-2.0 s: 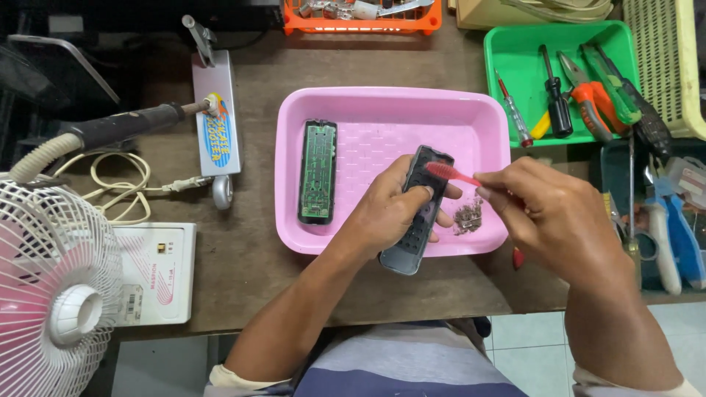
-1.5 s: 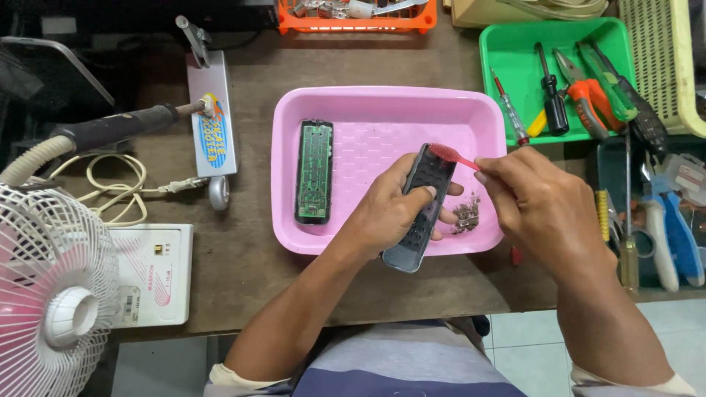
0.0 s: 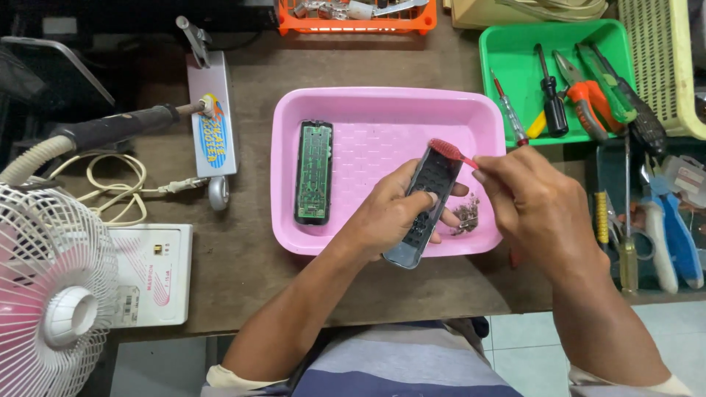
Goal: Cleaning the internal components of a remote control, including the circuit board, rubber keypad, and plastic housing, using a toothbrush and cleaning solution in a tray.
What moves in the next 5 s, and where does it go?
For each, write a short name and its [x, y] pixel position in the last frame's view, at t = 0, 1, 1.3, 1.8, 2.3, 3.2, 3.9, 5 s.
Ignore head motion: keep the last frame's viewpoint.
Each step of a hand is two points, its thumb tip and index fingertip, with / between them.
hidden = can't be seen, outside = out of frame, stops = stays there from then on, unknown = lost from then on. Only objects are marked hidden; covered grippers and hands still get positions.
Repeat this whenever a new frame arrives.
dark gray remote control front housing with keypad: [422, 207] [417, 195] [414, 194] [413, 195] [404, 186] [384, 185] [376, 180] [385, 182]
red toothbrush: [474, 165] [460, 216] [470, 189] [439, 228] [468, 212] [406, 227] [407, 252] [415, 231]
left hand: [430, 199]/[453, 172] [409, 148]/[449, 180] [406, 149]/[448, 172] [406, 150]/[444, 185] [381, 137]/[438, 145] [345, 141]/[405, 148] [334, 139]/[393, 141] [344, 139]/[409, 145]
right hand: [483, 176]/[478, 163] [472, 229]/[469, 217] [480, 197]/[478, 190] [453, 238]/[447, 230] [475, 224]/[467, 201] [416, 260]/[409, 222] [420, 283]/[412, 244] [425, 257]/[414, 217]

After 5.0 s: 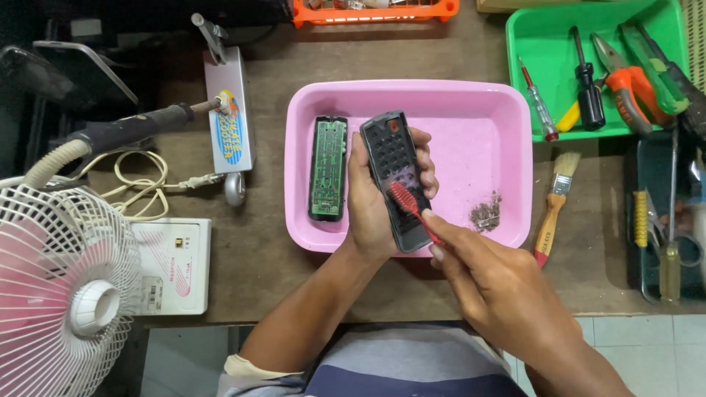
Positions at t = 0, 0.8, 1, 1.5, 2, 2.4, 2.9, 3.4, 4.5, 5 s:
dark gray remote control front housing with keypad: [398, 180] [393, 178] [384, 176] [392, 177] [402, 220] [386, 215] [380, 219] [378, 231] [404, 240] [395, 233]
red toothbrush: [429, 230] [440, 240] [420, 246] [444, 266] [476, 252] [440, 259] [442, 270] [441, 283] [428, 249] [426, 289]
left hand: [356, 135]/[424, 140] [351, 133]/[420, 135] [341, 131]/[408, 135] [348, 128]/[418, 133] [361, 177]/[417, 177] [339, 182]/[395, 173] [334, 185]/[393, 177] [336, 192]/[402, 192] [382, 181]/[440, 209] [369, 176]/[428, 203]
right hand: [440, 258]/[428, 217] [453, 265]/[440, 226] [433, 270]/[413, 235] [456, 294]/[437, 256] [486, 281]/[479, 235] [471, 306]/[445, 260] [475, 321]/[448, 268] [483, 331]/[448, 280] [474, 288]/[436, 252] [481, 318]/[429, 283]

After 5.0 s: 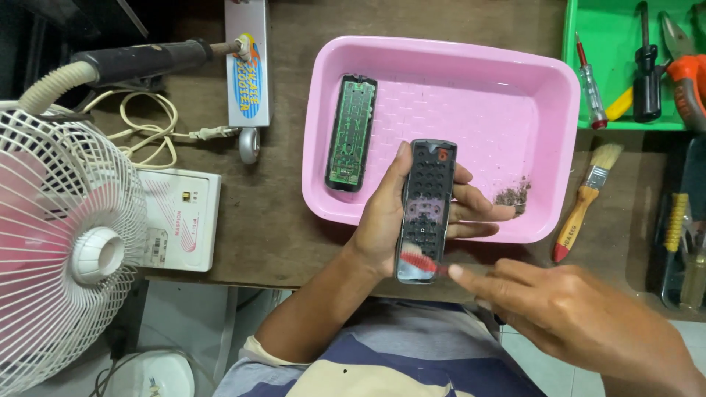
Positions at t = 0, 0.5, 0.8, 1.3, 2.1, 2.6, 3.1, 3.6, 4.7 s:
dark gray remote control front housing with keypad: [426, 211] [417, 214] [414, 213] [438, 202] [462, 144] [473, 148] [465, 141] [460, 141] [469, 188]
red toothbrush: [445, 271] [502, 234] [503, 231] [567, 179] [571, 149] [575, 124] [572, 125] [571, 147] [542, 171]
left hand: [403, 146]/[468, 182] [389, 149]/[454, 177] [384, 148]/[448, 174] [419, 128]/[490, 165] [455, 159]/[483, 135] [472, 151]/[483, 141] [460, 135]/[473, 138] [452, 139]/[466, 137] [461, 182]/[478, 197]
right hand: [499, 307]/[450, 266] [516, 263]/[507, 226] [515, 256]/[502, 222] [554, 198]/[551, 172] [491, 374]/[463, 314] [582, 144]/[571, 111] [578, 137]/[566, 121] [593, 162]/[572, 139] [571, 188]/[547, 167]

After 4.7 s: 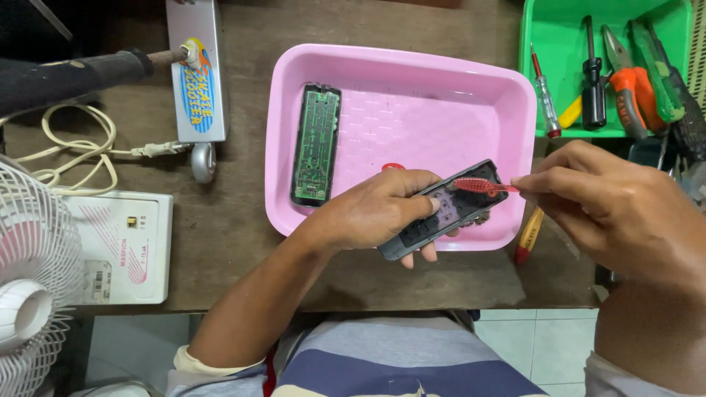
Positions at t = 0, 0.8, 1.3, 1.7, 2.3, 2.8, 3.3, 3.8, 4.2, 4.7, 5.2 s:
dark gray remote control front housing with keypad: [443, 210] [445, 210] [447, 209] [450, 212] [451, 209] [454, 205] [448, 189] [441, 174] [435, 162] [426, 153] [409, 147]
red toothbrush: [511, 189] [509, 188] [524, 184] [520, 190] [494, 194] [541, 169] [537, 173] [477, 203] [478, 224] [513, 207] [493, 191]
left hand: [435, 204]/[453, 217] [436, 203]/[451, 218] [435, 204]/[454, 215] [440, 207]/[458, 218] [443, 204]/[458, 216] [441, 201]/[451, 213] [437, 160]/[460, 187] [424, 153]/[450, 137] [419, 143]/[445, 127] [406, 138]/[440, 141] [391, 133]/[430, 135]
right hand: [539, 205]/[515, 185] [540, 201]/[517, 186] [552, 201]/[533, 181] [544, 206]/[524, 185] [527, 209]/[502, 192] [564, 185]/[543, 163] [552, 193]/[542, 169] [504, 229]/[473, 202] [500, 246]/[477, 220] [517, 227]/[510, 202] [498, 221]/[498, 172]

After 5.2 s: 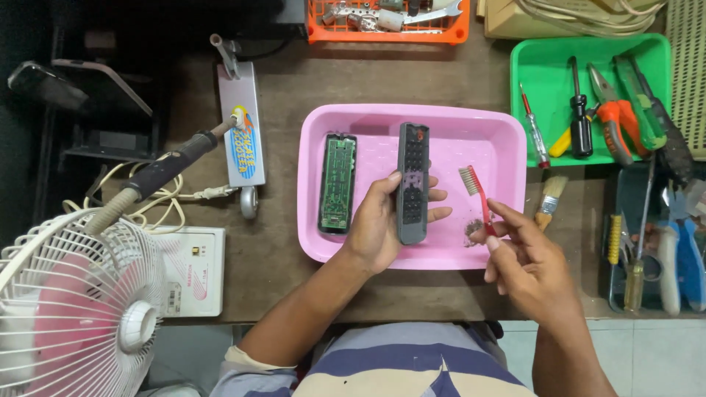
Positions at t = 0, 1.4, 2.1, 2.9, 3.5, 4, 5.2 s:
dark gray remote control front housing with keypad: [413, 183] [404, 187] [401, 184] [395, 179] [402, 185] stops
red toothbrush: [487, 217] [438, 263] [432, 260] [446, 248] [456, 238] [432, 239] [446, 250]
left hand: [397, 174]/[431, 172] [382, 166]/[436, 166] [377, 164]/[431, 164] [370, 167]/[418, 157] [376, 170]/[429, 164] stops
right hand: [491, 242]/[490, 200] [469, 306]/[443, 265] [469, 295]/[437, 261] [476, 286]/[454, 249] [467, 271]/[461, 239] [451, 277]/[438, 239] [471, 289]/[454, 252]

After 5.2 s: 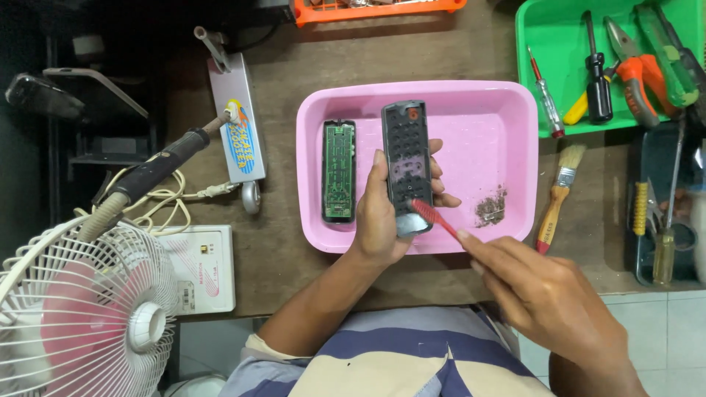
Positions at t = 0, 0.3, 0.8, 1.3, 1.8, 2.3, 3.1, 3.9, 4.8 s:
dark gray remote control front housing with keypad: [407, 168] [408, 166] [419, 174] [423, 176] [424, 178] [424, 179] [399, 186] [404, 186] [396, 182]
red toothbrush: [456, 234] [471, 227] [427, 250] [429, 245] [435, 229] [463, 199] [430, 178] [426, 170] [446, 215]
left hand: [378, 153]/[439, 144] [375, 150]/[433, 137] [389, 158]/[449, 149] [393, 159]/[454, 154] [396, 162]/[453, 155] [399, 166]/[453, 176] [365, 168]/[423, 158] [372, 163]/[430, 159] [363, 156]/[407, 134]
right hand: [484, 272]/[464, 235] [495, 265]/[475, 224] [450, 262]/[434, 216] [449, 256]/[433, 208] [458, 249]/[437, 189] [465, 227]/[461, 188] [445, 215]/[435, 170] [449, 220]/[436, 170] [480, 269]/[453, 215]

